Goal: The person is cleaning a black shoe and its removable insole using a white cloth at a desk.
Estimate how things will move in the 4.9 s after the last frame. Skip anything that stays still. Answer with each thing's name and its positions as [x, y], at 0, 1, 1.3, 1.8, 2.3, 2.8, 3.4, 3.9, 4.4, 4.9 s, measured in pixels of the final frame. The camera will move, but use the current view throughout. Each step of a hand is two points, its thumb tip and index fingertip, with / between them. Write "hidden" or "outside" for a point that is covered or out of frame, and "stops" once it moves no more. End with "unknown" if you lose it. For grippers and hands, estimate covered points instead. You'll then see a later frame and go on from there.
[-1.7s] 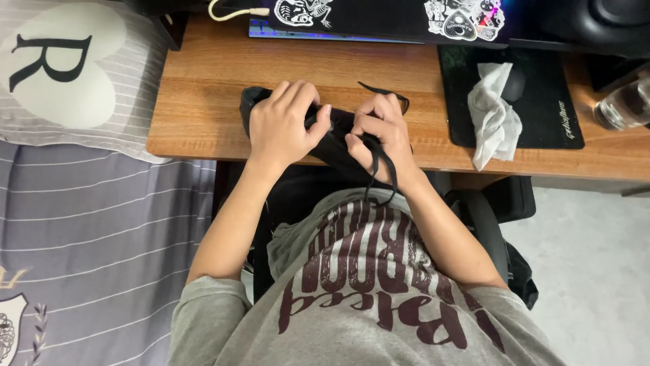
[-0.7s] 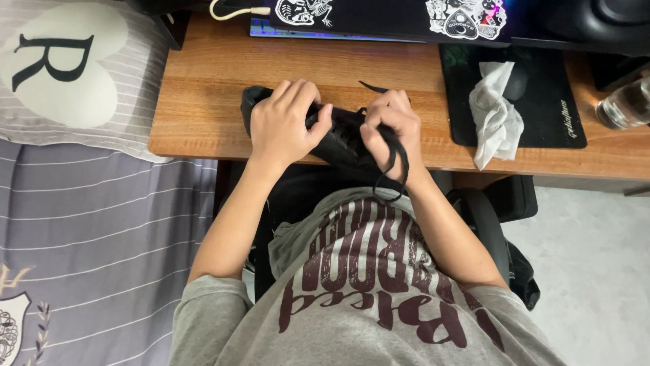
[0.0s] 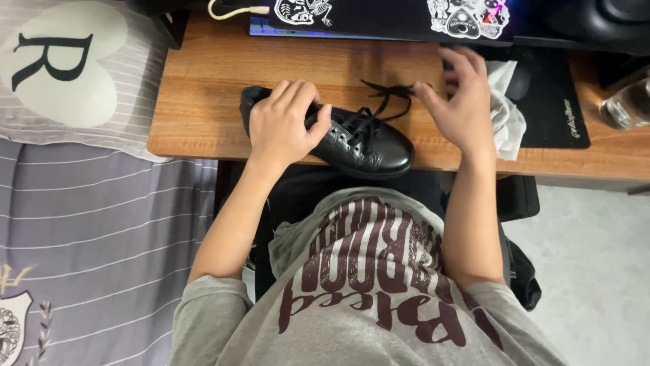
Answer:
black shoelace: [384, 104] [389, 97] [389, 96] [394, 95] [395, 93] [394, 92] [390, 96] [375, 98] [375, 92] [373, 98]
right hand: [419, 86]/[439, 52] [344, 120]/[346, 118] [352, 113]/[352, 114] [348, 114]/[345, 113] [342, 117]/[341, 113] [342, 116]/[340, 107] [342, 119]/[342, 115] [339, 115]/[342, 111] [353, 103]/[353, 95] [338, 119]/[339, 114]

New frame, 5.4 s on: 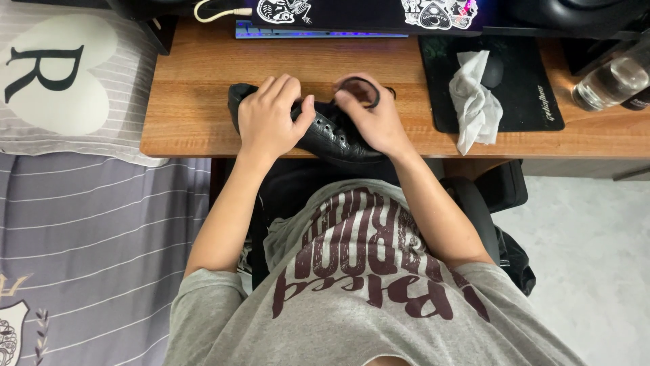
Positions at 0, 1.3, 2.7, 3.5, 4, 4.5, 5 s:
black shoelace: [366, 91] [361, 88] [361, 92] [369, 82] [374, 86] [380, 97] [381, 95]
right hand: [338, 93]/[333, 82] [331, 96]/[329, 89] [332, 102]/[334, 105] [360, 81]/[353, 88] [379, 60]/[388, 74] [321, 144]/[321, 124] [331, 139]/[342, 137]

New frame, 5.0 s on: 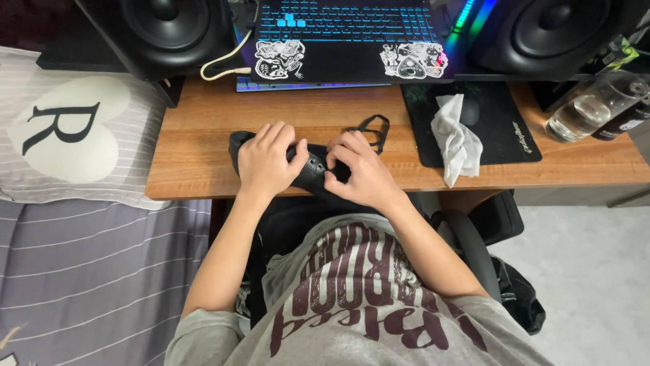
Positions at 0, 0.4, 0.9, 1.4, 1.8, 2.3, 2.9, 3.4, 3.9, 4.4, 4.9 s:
black shoelace: [368, 131] [368, 130] [368, 129] [367, 129] [365, 129] [362, 130] [357, 131] [355, 132] [350, 132] [343, 135] [339, 168]

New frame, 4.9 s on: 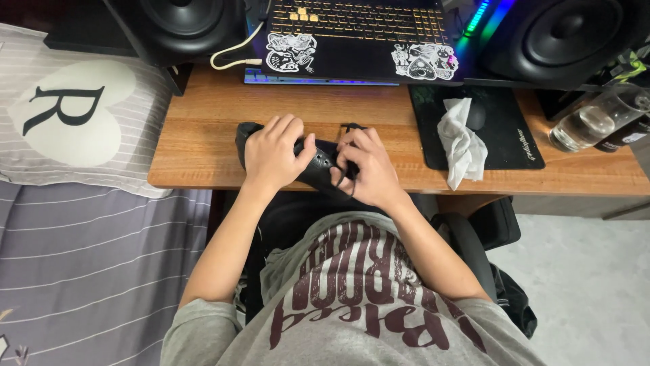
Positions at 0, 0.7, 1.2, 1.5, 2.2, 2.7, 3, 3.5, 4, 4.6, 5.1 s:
black shoelace: [344, 165] [349, 173] [348, 172] [355, 172] [352, 174] [352, 176] [363, 172] stops
right hand: [329, 170]/[346, 172] [331, 169]/[346, 173] [334, 163]/[345, 170] [332, 166]/[347, 169] [333, 165]/[343, 171] [331, 166]/[343, 170] [340, 163]/[351, 171] stops

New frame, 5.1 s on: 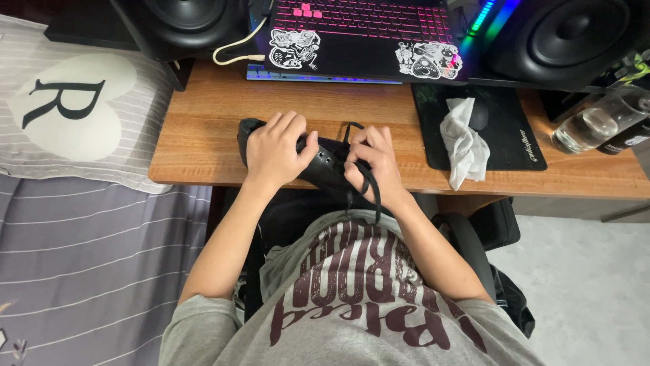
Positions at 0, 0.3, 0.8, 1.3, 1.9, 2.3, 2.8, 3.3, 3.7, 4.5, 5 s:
black shoelace: [366, 173] [356, 175] [354, 175] [364, 175] [392, 133] [367, 131] [370, 126] [374, 127] [370, 132] stops
right hand: [343, 163]/[354, 170] [335, 165]/[346, 170] [334, 164]/[346, 170] [342, 159]/[353, 168] [399, 124]/[414, 102] [376, 133]/[377, 123] [335, 152]/[331, 148] [332, 148]/[331, 145] [346, 133]/[344, 134] [334, 150]/[339, 146] [346, 147]/[348, 147]

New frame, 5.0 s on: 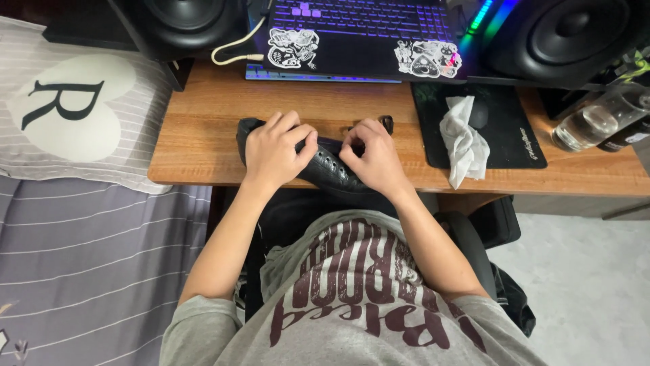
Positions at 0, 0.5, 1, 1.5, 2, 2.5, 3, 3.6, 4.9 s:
black shoelace: [370, 130] [370, 131] [367, 135] [365, 136] [361, 138] [357, 139] [355, 139] [353, 135] [350, 133]

